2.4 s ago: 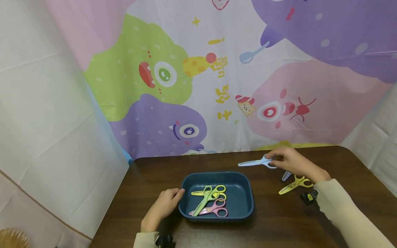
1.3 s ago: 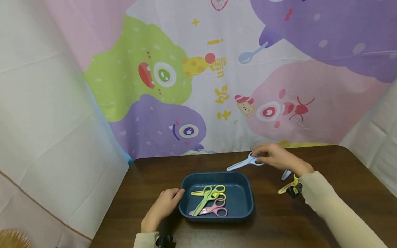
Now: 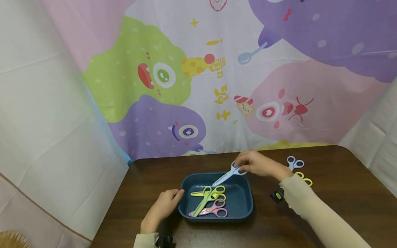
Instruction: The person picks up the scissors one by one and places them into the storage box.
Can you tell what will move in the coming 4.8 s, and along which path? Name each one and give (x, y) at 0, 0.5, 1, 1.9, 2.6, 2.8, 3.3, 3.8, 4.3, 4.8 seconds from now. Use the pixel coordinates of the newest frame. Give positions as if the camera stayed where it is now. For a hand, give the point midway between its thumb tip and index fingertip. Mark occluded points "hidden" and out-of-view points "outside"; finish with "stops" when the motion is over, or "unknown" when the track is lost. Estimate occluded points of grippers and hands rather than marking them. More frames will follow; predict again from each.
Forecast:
light blue scissors: (230, 174) (226, 179) (223, 181) (219, 187) (213, 191) (211, 192) (203, 194) (200, 194) (199, 195) (198, 197)
right hand: (232, 166) (228, 171) (225, 173) (220, 176) (214, 181) (213, 182) (204, 183) (202, 183) stops

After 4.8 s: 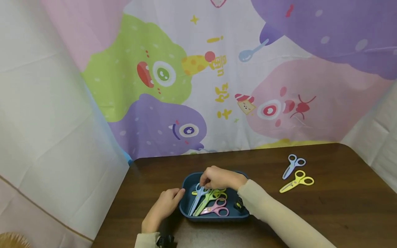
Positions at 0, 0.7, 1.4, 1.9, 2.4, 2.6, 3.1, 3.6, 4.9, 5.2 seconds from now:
right hand: (201, 184) (204, 183) (211, 173) (221, 169) (232, 166) (238, 164) (259, 158) (278, 153) (294, 165) (294, 168)

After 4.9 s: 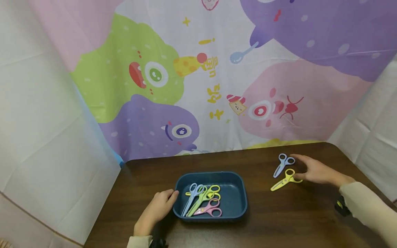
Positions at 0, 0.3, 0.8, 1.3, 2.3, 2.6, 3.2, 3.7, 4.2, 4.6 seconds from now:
yellow scissors: (287, 180) (287, 180) (287, 180) (286, 180) (283, 178) (282, 176) (278, 173) (274, 171) (273, 166) (273, 162)
right hand: (284, 164) (284, 167) (285, 171) (284, 173) (284, 176) (282, 175) (276, 170) (272, 169) (270, 164) (266, 159)

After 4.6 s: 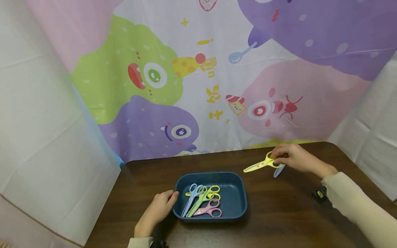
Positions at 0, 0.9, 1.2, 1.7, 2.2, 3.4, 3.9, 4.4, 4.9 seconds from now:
yellow scissors: (264, 163) (253, 160) (247, 159) (239, 161) (230, 163) (209, 178) (204, 183) (201, 187) (200, 194)
right hand: (266, 159) (255, 154) (250, 154) (242, 155) (233, 157) (213, 168) (208, 174) (204, 177) (201, 184)

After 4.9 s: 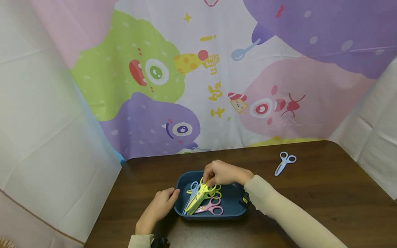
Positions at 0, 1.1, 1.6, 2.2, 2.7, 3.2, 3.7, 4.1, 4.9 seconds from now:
yellow scissors: (201, 192) (207, 200) stops
right hand: (203, 182) (206, 184) (211, 177) (221, 170) (228, 167) (233, 161) (246, 156) (255, 153) (269, 145)

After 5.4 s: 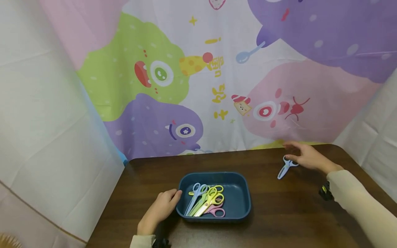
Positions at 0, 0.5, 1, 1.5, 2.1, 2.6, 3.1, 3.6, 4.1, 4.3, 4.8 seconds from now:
light blue scissors: (287, 166) (287, 167) (285, 167) (283, 167) (282, 163) (284, 162) (284, 161) (284, 165) (282, 163) (281, 163) (279, 160)
right hand: (277, 150) (282, 157) (283, 164) (281, 165) (279, 165) (280, 165) (279, 165) (280, 167) (276, 165) (274, 164) (272, 162)

